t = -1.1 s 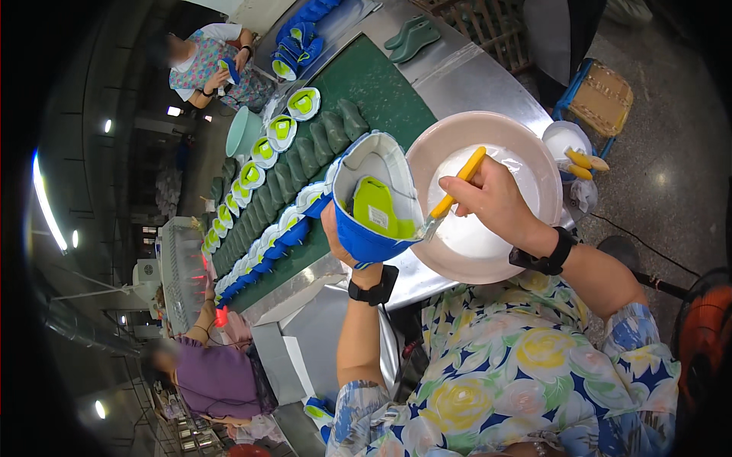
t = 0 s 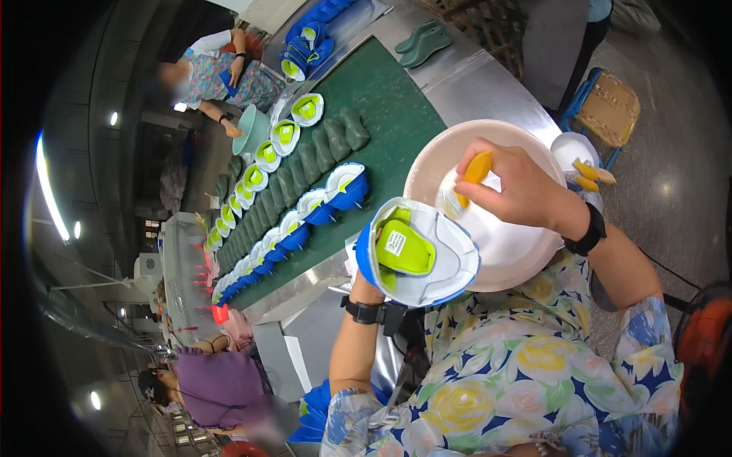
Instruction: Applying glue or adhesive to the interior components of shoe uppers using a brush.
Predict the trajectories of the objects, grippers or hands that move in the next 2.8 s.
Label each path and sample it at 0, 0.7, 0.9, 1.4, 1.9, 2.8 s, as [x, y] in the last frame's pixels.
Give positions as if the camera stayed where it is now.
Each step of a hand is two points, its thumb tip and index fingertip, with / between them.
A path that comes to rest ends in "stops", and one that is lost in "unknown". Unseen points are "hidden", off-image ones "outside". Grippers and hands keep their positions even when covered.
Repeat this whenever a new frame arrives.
blue shoe upper with white and lime lining: [414, 251] [390, 223] [364, 198] [380, 150] [374, 159] [374, 159]
yellow-handled glue brush: [470, 181] [472, 169] [509, 177] [547, 179] [528, 184] [549, 175]
left hand: [377, 228]/[395, 212] [363, 219]/[363, 197] [360, 212]/[362, 204] [385, 182]/[372, 171] [376, 399]/[363, 391] [365, 309]/[367, 294]
right hand: [461, 197]/[464, 182] [467, 173]/[482, 167] [509, 170]/[514, 159] [551, 165]/[552, 161] [532, 162]/[530, 163] [548, 170]/[550, 162]

